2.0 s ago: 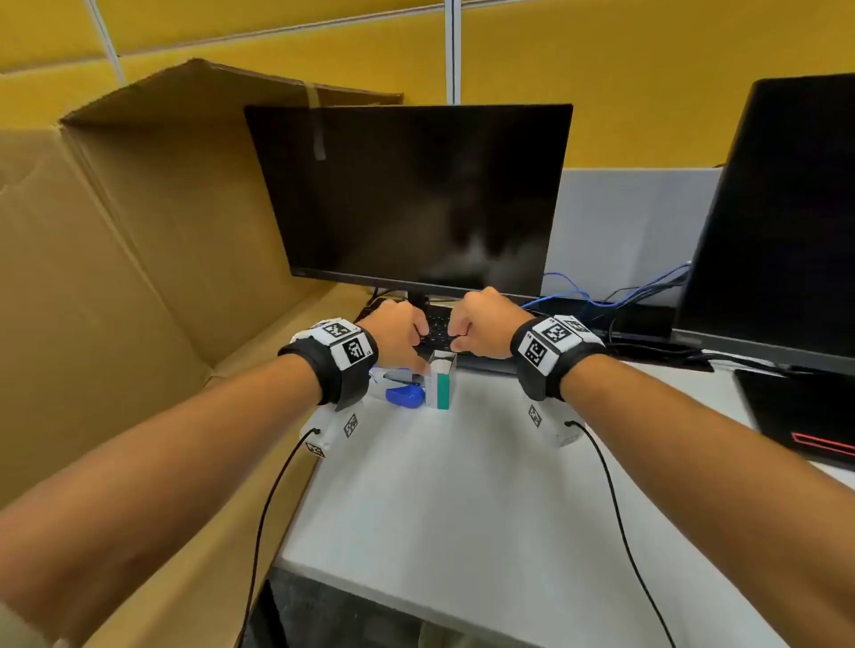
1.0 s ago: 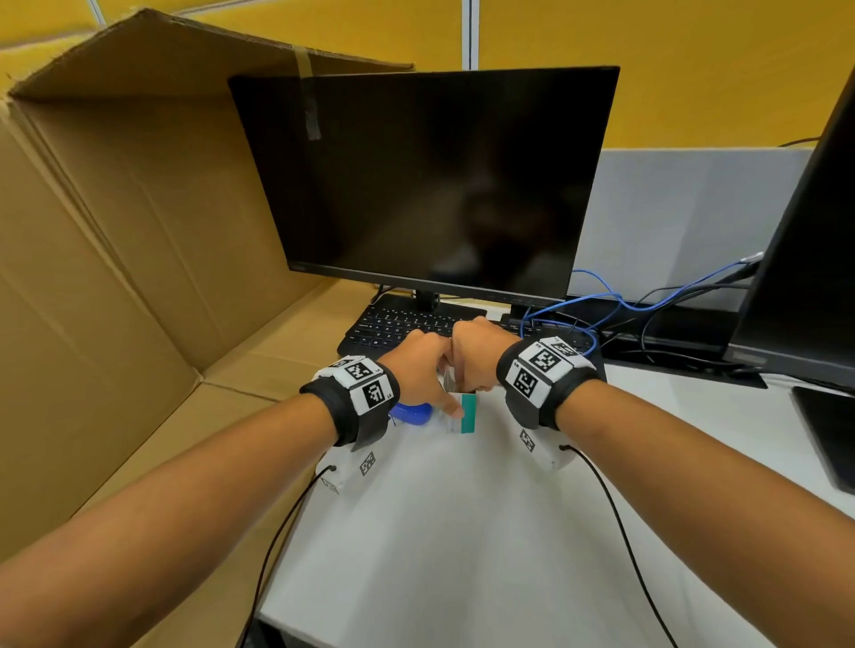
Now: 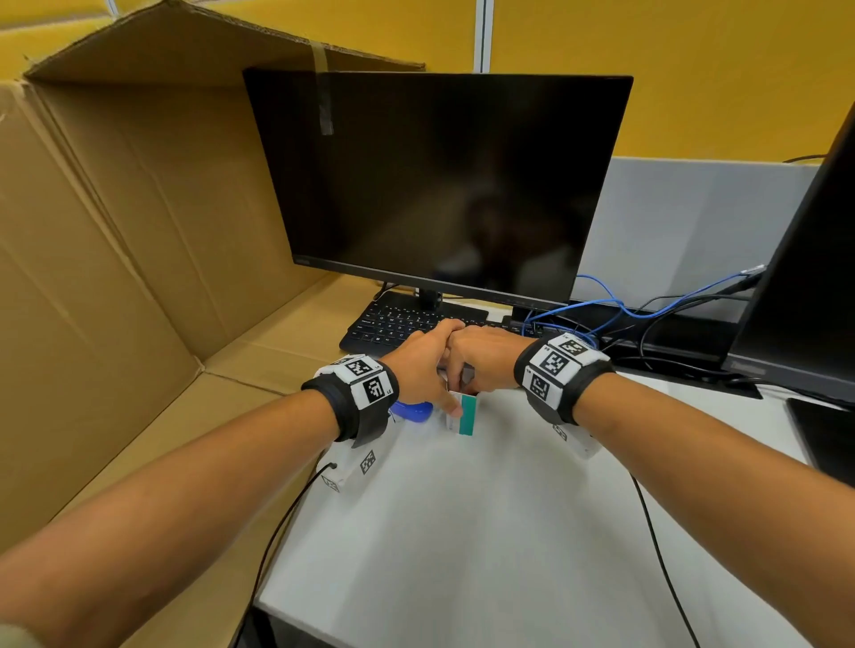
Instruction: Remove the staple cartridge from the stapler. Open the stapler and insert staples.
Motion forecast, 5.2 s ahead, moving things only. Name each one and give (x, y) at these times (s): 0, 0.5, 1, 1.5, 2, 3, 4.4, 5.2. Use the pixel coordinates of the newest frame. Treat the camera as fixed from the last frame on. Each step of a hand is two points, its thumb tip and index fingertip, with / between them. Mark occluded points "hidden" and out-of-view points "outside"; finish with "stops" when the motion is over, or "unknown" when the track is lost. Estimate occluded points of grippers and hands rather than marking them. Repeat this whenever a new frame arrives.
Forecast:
blue and grey stapler: (413, 410) (413, 410) (413, 410) (413, 410) (413, 410) (409, 404) (591, 558) outside
white and teal staple box: (462, 410) (467, 410) (468, 413) (468, 414) (470, 407) (493, 413) stops
left hand: (459, 415)/(464, 328) (459, 415)/(470, 327) (461, 417)/(468, 328) (459, 415)/(467, 327) (466, 412)/(470, 346) (394, 401)/(404, 381) (545, 473)/(516, 430) (564, 491)/(520, 459)
right hand: (461, 394)/(453, 389) (469, 388)/(463, 389) (467, 384)/(456, 387) (468, 395)/(454, 390) (466, 355)/(467, 348) (451, 367)/(470, 398) (580, 498)/(584, 457) (683, 521)/(683, 485)

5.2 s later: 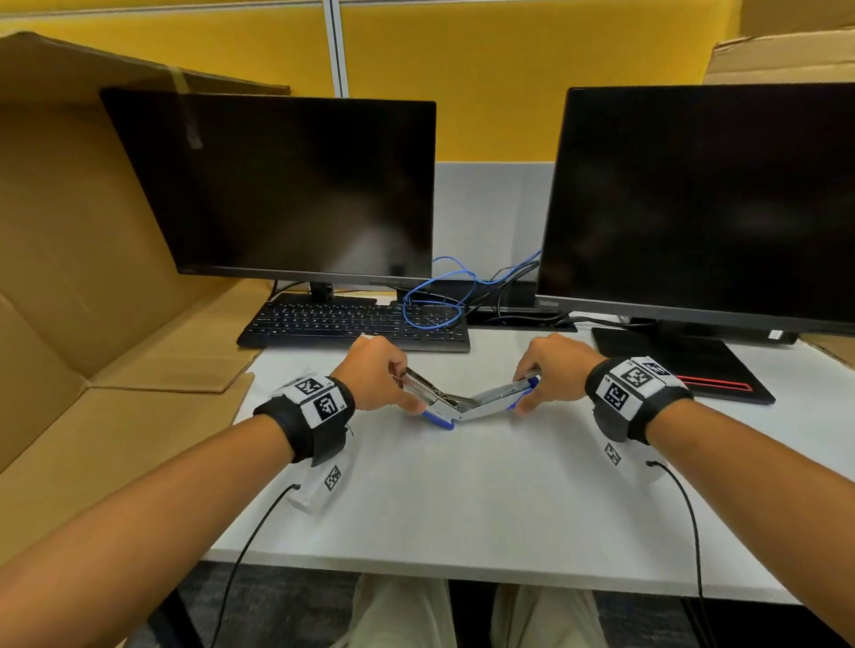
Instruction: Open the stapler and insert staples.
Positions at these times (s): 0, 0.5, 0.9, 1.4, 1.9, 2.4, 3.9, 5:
blue and grey stapler: (461, 405) (459, 410) (421, 409) stops
small metal staple strip: hidden hidden (497, 376) (447, 385) (420, 395) (418, 405) hidden hidden
left hand: (428, 405)/(394, 389) (420, 430)/(391, 419) (432, 411)/(425, 380) (444, 391)/(448, 382) (409, 393)/(420, 394) (406, 402)/(413, 402) (406, 416)/(415, 408) (410, 416)/(405, 413)
right hand: (510, 409)/(514, 389) (518, 426)/(520, 409) (484, 397)/(478, 366) (441, 405)/(426, 386) (425, 394)/(423, 388) (424, 404)/(424, 404) (463, 431)/(461, 413) (470, 405)/(479, 374)

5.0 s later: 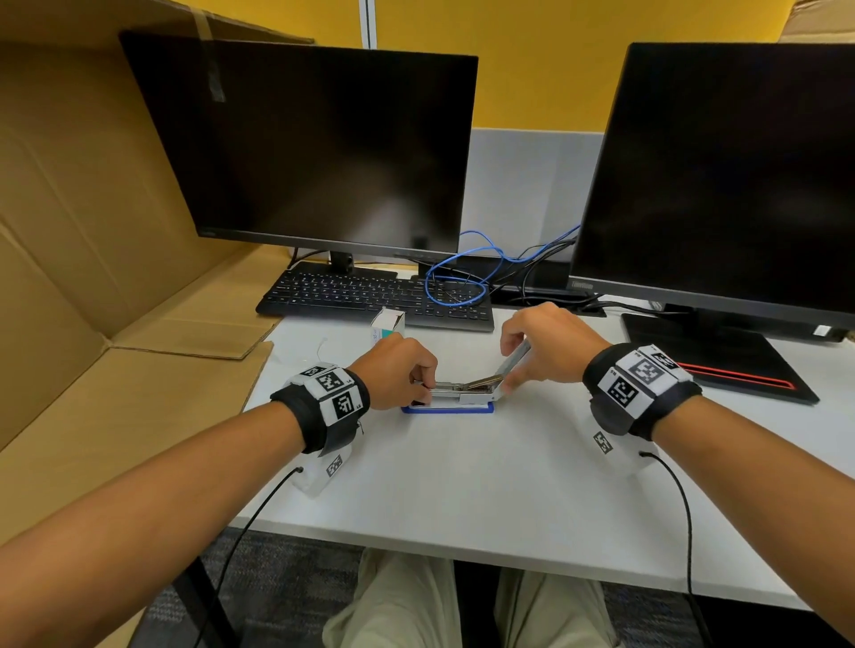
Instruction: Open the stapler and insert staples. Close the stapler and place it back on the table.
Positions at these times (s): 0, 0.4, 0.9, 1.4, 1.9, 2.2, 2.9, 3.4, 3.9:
blue and grey stapler: (462, 394) (464, 390) (443, 390) (443, 390) (440, 392) (406, 397) (322, 379) (301, 356) (309, 346)
white and teal staple box: (387, 326) (387, 326) (387, 326) (387, 326) (387, 326) (387, 326) (383, 340) (374, 336) (349, 331)
left hand: (432, 395)/(427, 391) (431, 397)/(427, 389) (419, 408)/(427, 352) (435, 386)/(427, 372) (433, 391)/(422, 375) (399, 400)/(385, 379) (318, 382)/(293, 372) (304, 352)/(277, 354) (318, 343)/(293, 335)
right hand: (497, 388)/(507, 356) (480, 383)/(485, 336) (440, 399)/(443, 371) (440, 399)/(441, 373) (428, 378)/(442, 376) (410, 343)/(409, 331) (382, 334)/(376, 312) (372, 332)/(365, 311) (348, 332)/(341, 297)

